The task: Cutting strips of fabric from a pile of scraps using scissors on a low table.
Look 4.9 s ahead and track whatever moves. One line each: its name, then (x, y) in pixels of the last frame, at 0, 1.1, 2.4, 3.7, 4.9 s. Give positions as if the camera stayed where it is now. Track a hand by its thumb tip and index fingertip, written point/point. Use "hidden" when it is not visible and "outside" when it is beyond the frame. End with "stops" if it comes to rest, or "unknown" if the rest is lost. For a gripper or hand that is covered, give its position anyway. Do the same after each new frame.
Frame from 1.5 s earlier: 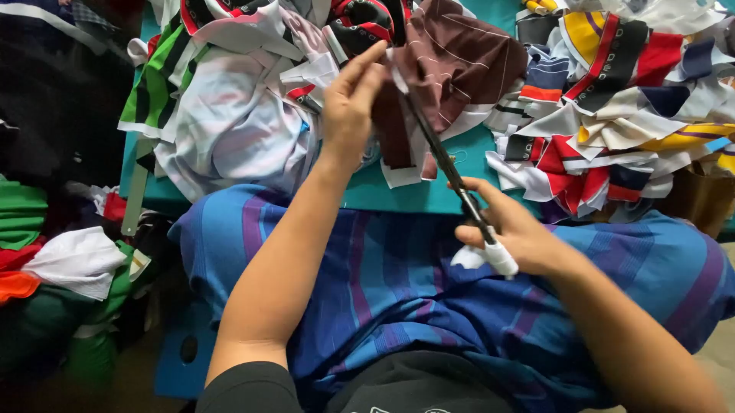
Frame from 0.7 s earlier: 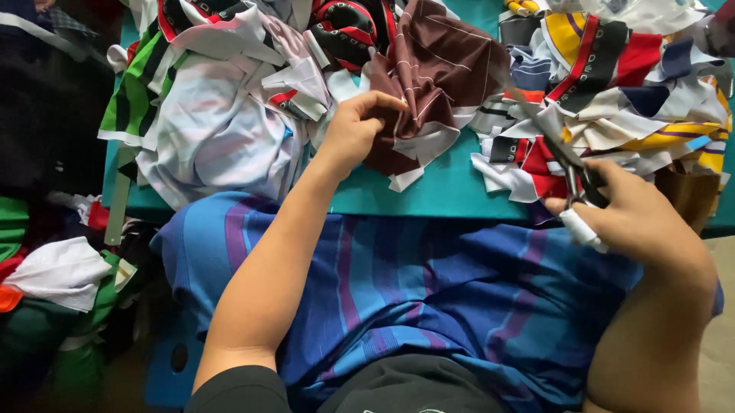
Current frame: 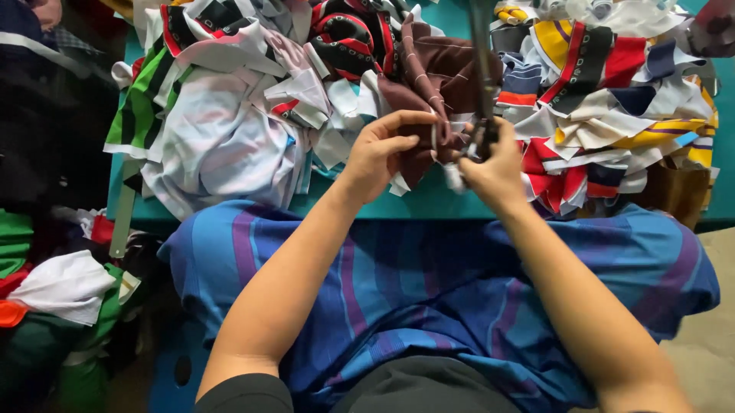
large black scissors with white-wrapped handle: (483, 86) (423, 104) (425, 109) (432, 104) (550, 63)
brown pinstriped fabric piece: (436, 89) (434, 94) (434, 94) (434, 94) (450, 99)
left hand: (421, 139)/(435, 116) (582, 335)/(610, 297) (558, 264)/(555, 253) (377, 111)/(364, 122) (401, 119)/(409, 114)
right hand: (456, 157)/(482, 119) (430, 157)/(448, 127) (429, 157)/(448, 126) (436, 154)/(450, 129) (517, 136)/(559, 83)

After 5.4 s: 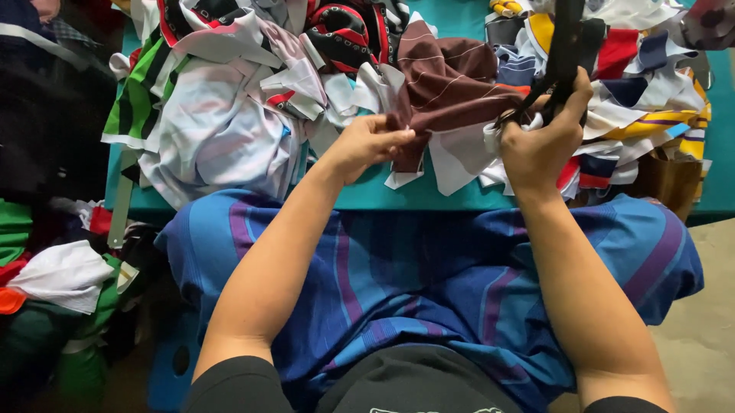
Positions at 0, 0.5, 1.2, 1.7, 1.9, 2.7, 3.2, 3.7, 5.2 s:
large black scissors with white-wrapped handle: (564, 52) (561, 51) (554, 55) (514, 69) (516, 67) (515, 85) (485, 96) (461, 124) (405, 167)
brown pinstriped fabric piece: (448, 89) (442, 87) (442, 85) (433, 92) (430, 93) (435, 100) (430, 97) (332, 83) (375, 100)
left hand: (412, 136)/(414, 130) (394, 106)/(389, 94) (394, 112)/(399, 104) (373, 105)/(363, 89) (369, 112)/(330, 51) (403, 141)/(417, 144) (383, 130)/(416, 109) (195, 36)/(185, 2) (313, 76)/(320, 37)
right hand: (519, 124)/(570, 70) (514, 119)/(569, 72) (508, 116)/(556, 74) (476, 125)/(511, 93) (476, 126)/(513, 92) (496, 122)/(496, 105) (477, 154)/(468, 119) (455, 192)/(452, 142) (444, 220)/(411, 191)

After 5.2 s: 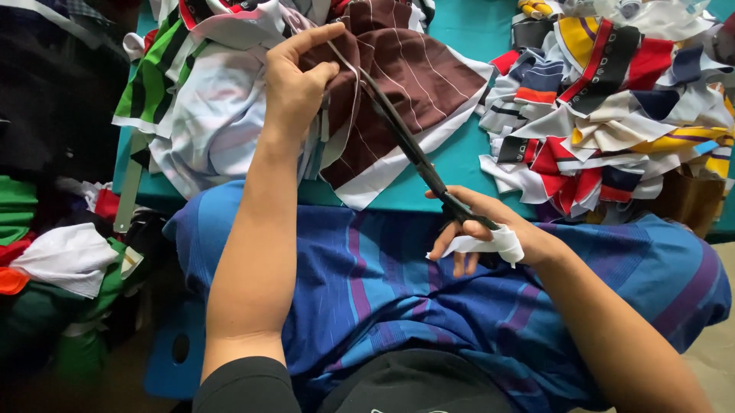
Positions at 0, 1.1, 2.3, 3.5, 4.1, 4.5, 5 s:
large black scissors with white-wrapped handle: (425, 170) (438, 170) stops
brown pinstriped fabric piece: (396, 98) (399, 93) (413, 90) stops
left hand: (335, 69)/(346, 29) (380, 100)/(366, 23) (419, 125)/(381, 25) (391, 91)/(368, 26) (405, 105)/(373, 23) (406, 116)/(380, 25) (410, 119)/(379, 24)
right hand: (464, 228)/(428, 195) (507, 225)/(432, 196) (475, 224)/(430, 186) (467, 239)/(428, 190) (470, 237)/(430, 189) (477, 240)/(431, 192) (460, 241)/(429, 195)

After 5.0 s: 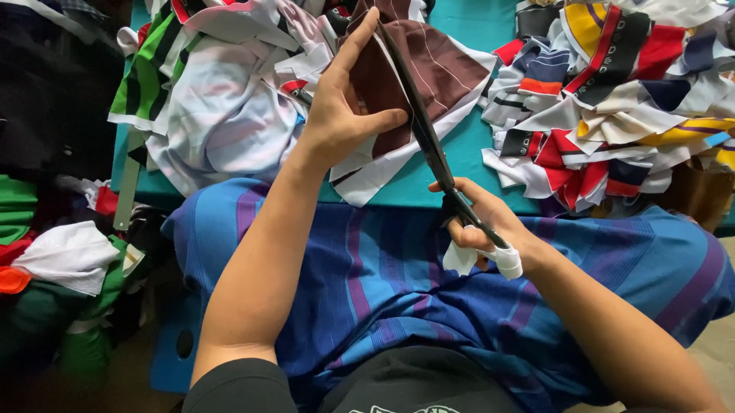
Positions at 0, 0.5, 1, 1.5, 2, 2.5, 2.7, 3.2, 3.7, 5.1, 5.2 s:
left hand: (409, 113)/(375, 12) (408, 113)/(369, 10) (405, 108)/(373, 14) (376, 70)/(375, 28) (386, 91)/(376, 25) (401, 104)/(366, 6) (404, 112)/(374, 11) (403, 114)/(375, 13) (401, 115)/(375, 18) (355, 51)/(366, 35) (370, 70)/(368, 33)

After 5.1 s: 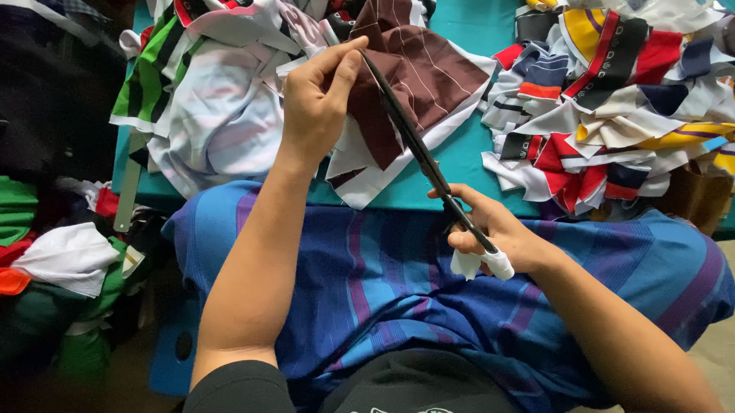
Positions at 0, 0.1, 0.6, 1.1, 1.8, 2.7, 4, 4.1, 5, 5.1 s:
left hand: (356, 56)/(366, 40) (370, 75)/(368, 39) (406, 105)/(376, 24) (411, 113)/(370, 26) (411, 118)/(371, 25) (402, 117)/(374, 30) (375, 88)/(379, 36) (375, 92)/(378, 36) (406, 125)/(373, 28) (407, 125)/(372, 28)

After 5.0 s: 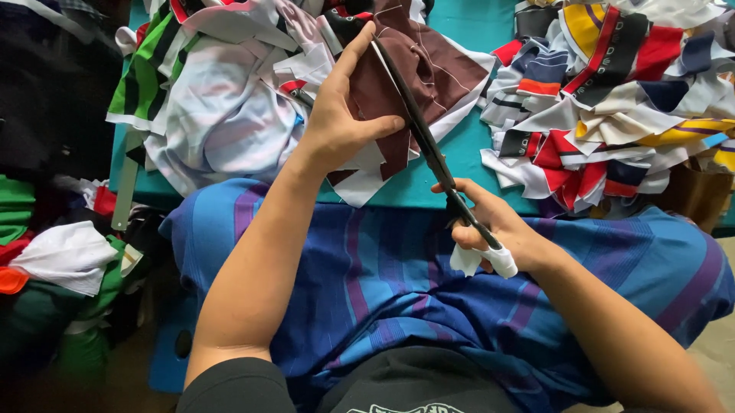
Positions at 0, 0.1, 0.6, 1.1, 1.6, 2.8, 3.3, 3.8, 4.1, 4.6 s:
left hand: (405, 122)/(371, 23) (405, 121)/(370, 23) (367, 66)/(365, 33) (398, 99)/(369, 24) (407, 109)/(374, 27) (408, 110)/(371, 25) (409, 113)/(373, 30) (411, 120)/(374, 32) (412, 123)/(375, 31) (363, 68)/(366, 40)

